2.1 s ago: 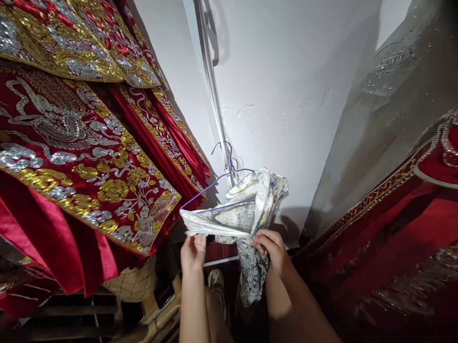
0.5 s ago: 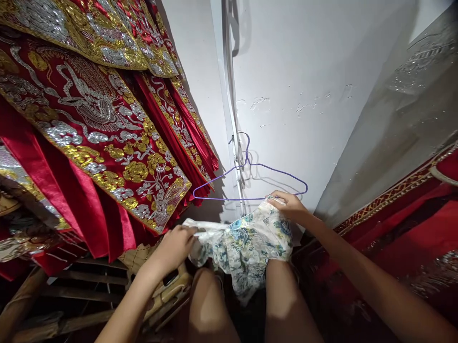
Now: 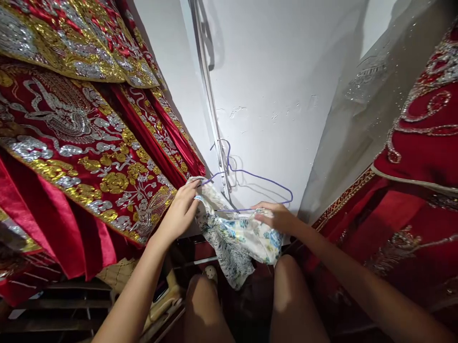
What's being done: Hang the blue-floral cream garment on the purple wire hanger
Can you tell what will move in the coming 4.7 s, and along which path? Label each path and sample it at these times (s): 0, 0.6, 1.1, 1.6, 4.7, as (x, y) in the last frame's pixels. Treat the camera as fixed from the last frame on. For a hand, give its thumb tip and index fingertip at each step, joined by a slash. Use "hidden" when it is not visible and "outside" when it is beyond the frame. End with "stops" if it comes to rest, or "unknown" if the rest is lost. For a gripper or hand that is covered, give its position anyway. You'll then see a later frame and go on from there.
blue-floral cream garment: (233, 238) (239, 240) (249, 230) (233, 226) (219, 231)
purple wire hanger: (236, 191) (236, 186) (228, 181) (218, 189) (218, 189)
left hand: (199, 199)/(202, 201) (202, 195)/(200, 192) (198, 189)/(196, 193) (189, 188)/(191, 191) (198, 260)/(195, 257)
right hand: (256, 218)/(251, 212) (274, 225)/(268, 195) (277, 185)/(275, 192) (284, 196)/(264, 200) unknown

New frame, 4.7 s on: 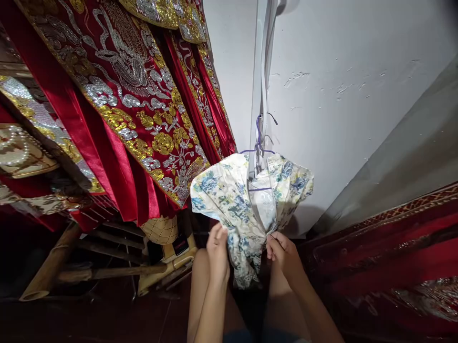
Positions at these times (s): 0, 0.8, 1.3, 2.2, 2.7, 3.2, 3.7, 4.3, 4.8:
blue-floral cream garment: (248, 208) (262, 196) (261, 203) (253, 193) (276, 205) (280, 247) (253, 227) (260, 212) (264, 212)
purple wire hanger: (258, 170) (258, 170) (258, 170) (258, 170) (258, 170) (258, 170) (258, 170) (273, 167) (254, 173)
left hand: (227, 229)/(222, 226) (260, 241)/(262, 243) (268, 248)/(269, 251) (201, 164)/(204, 167) (239, 198)/(238, 199) (274, 212)/(276, 209) (223, 225)/(218, 232) (235, 170)/(236, 162) unknown

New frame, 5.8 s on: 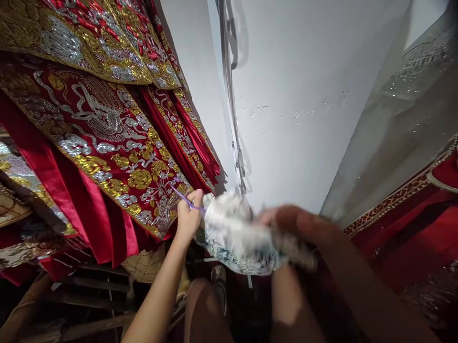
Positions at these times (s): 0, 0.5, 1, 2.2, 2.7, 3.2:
blue-floral cream garment: (245, 236) (194, 293) (234, 222) (233, 225) (231, 223) (234, 227)
purple wire hanger: (202, 212) (209, 242) (253, 177) (239, 187) stops
left hand: (204, 191)/(208, 202) (237, 188)/(245, 203) (206, 229)/(224, 224) (254, 270)/(250, 259) (249, 266)/(240, 254) (253, 269)/(246, 259)
right hand: (295, 224)/(263, 224) (247, 264)/(249, 213) (276, 206)/(276, 177) unknown

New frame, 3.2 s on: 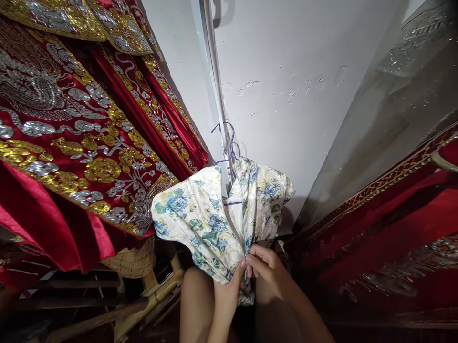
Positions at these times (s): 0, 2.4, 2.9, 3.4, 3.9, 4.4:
blue-floral cream garment: (223, 219) (252, 257) (250, 285) (244, 273) (226, 247) (230, 239)
purple wire hanger: (230, 179) (230, 179) (230, 179) (230, 179) (230, 179) (245, 182)
left hand: (244, 260)/(237, 250) (251, 240)/(255, 251) (229, 243)/(242, 227) (214, 279)/(208, 275) (178, 222)/(183, 226) (205, 172)/(207, 176)
right hand: (245, 256)/(251, 272) (265, 236)/(255, 246) (238, 256)/(239, 254) (253, 236)/(247, 235) (260, 199)/(256, 201) (261, 213)/(253, 213)

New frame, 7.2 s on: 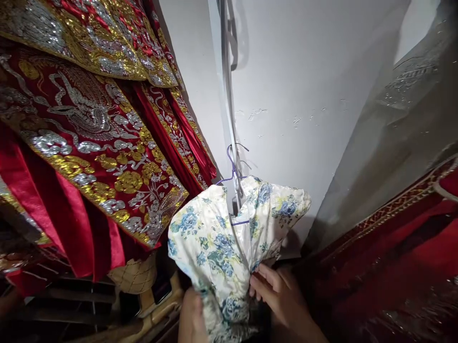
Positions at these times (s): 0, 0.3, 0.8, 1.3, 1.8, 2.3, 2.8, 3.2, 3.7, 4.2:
blue-floral cream garment: (230, 248) (222, 247) (235, 239) (250, 228) (246, 229) (243, 229) (245, 232) (245, 231) (241, 236) (245, 239)
right hand: (247, 277)/(253, 289) (233, 276)/(238, 293) (254, 282)/(260, 298) (244, 289)/(247, 304) (266, 279)/(270, 297) (255, 282)/(260, 298) (264, 271)/(264, 287) (248, 289)/(257, 308) (253, 228)/(255, 241) (250, 211)/(247, 225)

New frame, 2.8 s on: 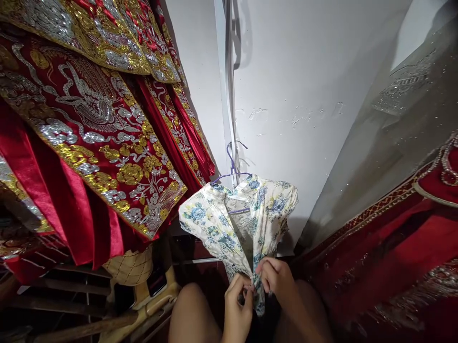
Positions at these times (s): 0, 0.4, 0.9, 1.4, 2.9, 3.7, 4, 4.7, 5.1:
blue-floral cream garment: (240, 227) (240, 226) (236, 230) (240, 231) (256, 288) (254, 294) (243, 258) (227, 247) (239, 240)
purple wire hanger: (235, 191) (235, 191) (235, 191) (235, 191) (235, 191) (235, 191) (235, 191) (245, 192) (237, 187)
left hand: (251, 283)/(253, 295) (242, 290)/(246, 296) (252, 286)/(255, 294) (235, 226)/(238, 212) (263, 267)/(265, 254) (245, 298)/(231, 300) (205, 279)/(204, 289) (192, 214)/(199, 212) (200, 198)/(206, 195)
right hand: (256, 263)/(256, 278) (241, 280)/(249, 298) (248, 221)/(249, 234) (245, 204)/(242, 218) (260, 243)/(245, 265) (252, 265)/(252, 268) (254, 198)/(249, 183) (260, 219)/(261, 225) (284, 203)/(288, 176)

